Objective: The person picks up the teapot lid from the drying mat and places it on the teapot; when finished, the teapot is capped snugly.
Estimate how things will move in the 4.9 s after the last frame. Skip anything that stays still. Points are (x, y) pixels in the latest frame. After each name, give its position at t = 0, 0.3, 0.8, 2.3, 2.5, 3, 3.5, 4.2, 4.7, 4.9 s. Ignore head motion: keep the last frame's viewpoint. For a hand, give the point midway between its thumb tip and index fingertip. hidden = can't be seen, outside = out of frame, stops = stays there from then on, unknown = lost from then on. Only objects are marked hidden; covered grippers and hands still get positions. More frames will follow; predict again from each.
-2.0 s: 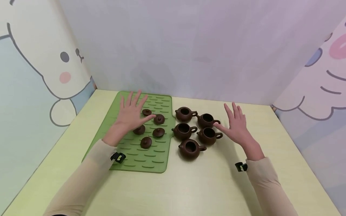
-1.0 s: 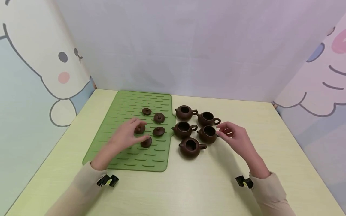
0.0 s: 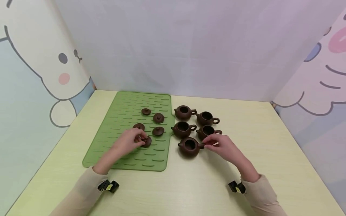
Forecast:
brown clay teapot lid: (146, 142) (147, 141) (149, 140) (168, 134) (170, 134) (176, 137) (183, 141) (188, 144) stops
left hand: (144, 143) (144, 143) (147, 140) (167, 135) (169, 135) (175, 137) (182, 141) (189, 144) (189, 145) (187, 143)

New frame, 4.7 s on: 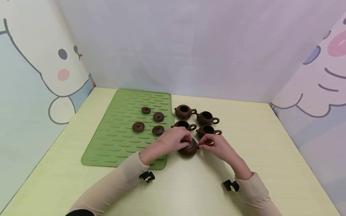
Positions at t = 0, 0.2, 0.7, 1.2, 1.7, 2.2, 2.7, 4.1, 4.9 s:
brown clay teapot lid: (158, 130) (158, 130) (158, 130) (158, 130) (158, 130) (158, 130) (160, 130) (170, 122) (190, 121)
left hand: (190, 144) (188, 142) (181, 136) (172, 130) (166, 127) (162, 128) (158, 128) (169, 119) (189, 119)
right hand: (201, 147) (202, 146) (206, 143) (212, 138) (217, 133) (220, 130) (217, 132) stops

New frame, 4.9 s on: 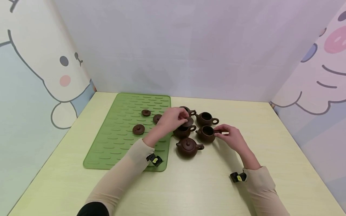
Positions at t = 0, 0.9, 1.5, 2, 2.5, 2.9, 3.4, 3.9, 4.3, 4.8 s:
brown clay teapot lid: (188, 122) (207, 127) (209, 131) stops
left hand: (188, 120) (209, 124) (211, 128) (210, 128) (207, 126) (201, 124) (190, 124) (175, 124) (164, 123) (152, 122)
right hand: (216, 133) (216, 133) (216, 133) (216, 133) (218, 130) (217, 127) (212, 124) (205, 122) (199, 122) (195, 122)

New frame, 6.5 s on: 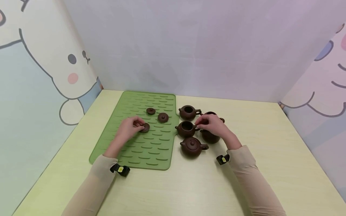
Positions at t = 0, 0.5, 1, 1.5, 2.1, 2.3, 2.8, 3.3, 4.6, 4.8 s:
brown clay teapot lid: (145, 127) (151, 124) (162, 120) (174, 119) (184, 121) (186, 122) (188, 124) stops
left hand: (143, 126) (150, 122) (161, 119) (173, 117) (184, 120) (187, 120) (189, 122) (189, 123) (183, 119) (179, 116)
right hand: (197, 127) (197, 127) (197, 127) (197, 127) (197, 127) (197, 127) (197, 126) (197, 127) (201, 123) (204, 122)

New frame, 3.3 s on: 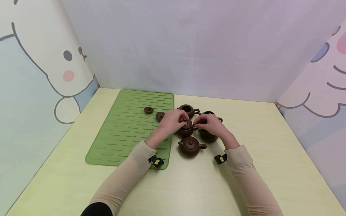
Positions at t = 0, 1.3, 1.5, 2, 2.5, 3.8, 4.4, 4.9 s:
brown clay teapot lid: (160, 116) (160, 116) (160, 116) (160, 116) (160, 116) (163, 116) (170, 110) (186, 108)
left hand: (188, 122) (182, 119) (178, 116) (168, 112) (164, 112) (163, 114) (170, 107) (186, 105)
right hand: (195, 126) (199, 123) (203, 121) (211, 117) (217, 115) stops

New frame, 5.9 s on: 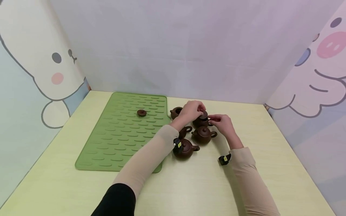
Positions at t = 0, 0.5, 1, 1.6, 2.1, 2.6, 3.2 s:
left hand: (205, 112) (205, 114) (205, 115) (202, 113) (195, 110) (185, 107) (168, 104)

